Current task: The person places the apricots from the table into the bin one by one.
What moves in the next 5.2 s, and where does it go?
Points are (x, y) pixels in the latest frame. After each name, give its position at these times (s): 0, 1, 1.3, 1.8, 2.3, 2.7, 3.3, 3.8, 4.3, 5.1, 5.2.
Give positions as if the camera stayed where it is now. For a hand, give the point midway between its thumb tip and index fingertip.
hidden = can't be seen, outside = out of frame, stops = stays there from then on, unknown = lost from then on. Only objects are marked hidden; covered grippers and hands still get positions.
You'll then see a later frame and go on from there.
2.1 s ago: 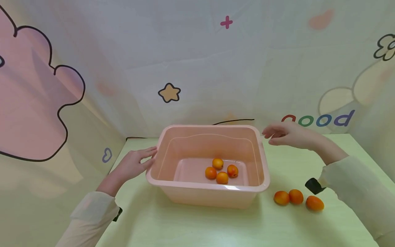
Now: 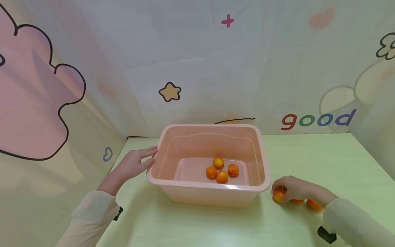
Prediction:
orange apricot: (279, 196) (279, 164) (278, 158) (272, 136) (247, 133) (228, 139) (214, 151) (208, 166) hidden hidden hidden
right hand: (273, 191) (273, 163) (272, 156) (266, 137) (244, 135) (227, 141) (217, 152) (209, 164) (208, 162) (256, 141) (263, 143)

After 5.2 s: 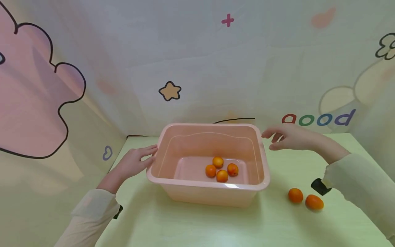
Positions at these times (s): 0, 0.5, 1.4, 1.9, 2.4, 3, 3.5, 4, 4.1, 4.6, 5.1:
orange apricot: (295, 196) (295, 196) (295, 196) (294, 195) (293, 175) (282, 148) (262, 132) (241, 128) (238, 128) (222, 136) (209, 146)
right hand: (262, 142) (279, 160) (284, 183) (285, 189) (285, 172) (274, 147) (257, 133) (239, 130) (236, 131) (221, 137) (212, 149)

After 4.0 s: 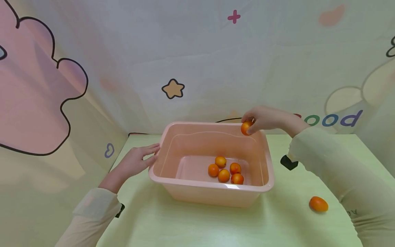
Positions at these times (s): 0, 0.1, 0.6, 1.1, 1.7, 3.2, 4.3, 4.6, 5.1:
orange apricot: (247, 128) (243, 128) (227, 136) (214, 147) (205, 158) (194, 169) stops
right hand: (243, 130) (240, 130) (225, 137) (216, 149) (209, 157) (235, 134) (295, 173) (301, 185) (305, 196)

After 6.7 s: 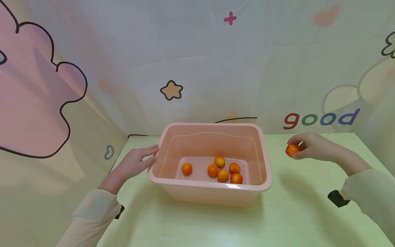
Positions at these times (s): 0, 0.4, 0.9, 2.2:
oval orange apricot: (294, 151) (272, 138) (244, 130) (210, 144)
right hand: (285, 151) (266, 139) (241, 132) (214, 148)

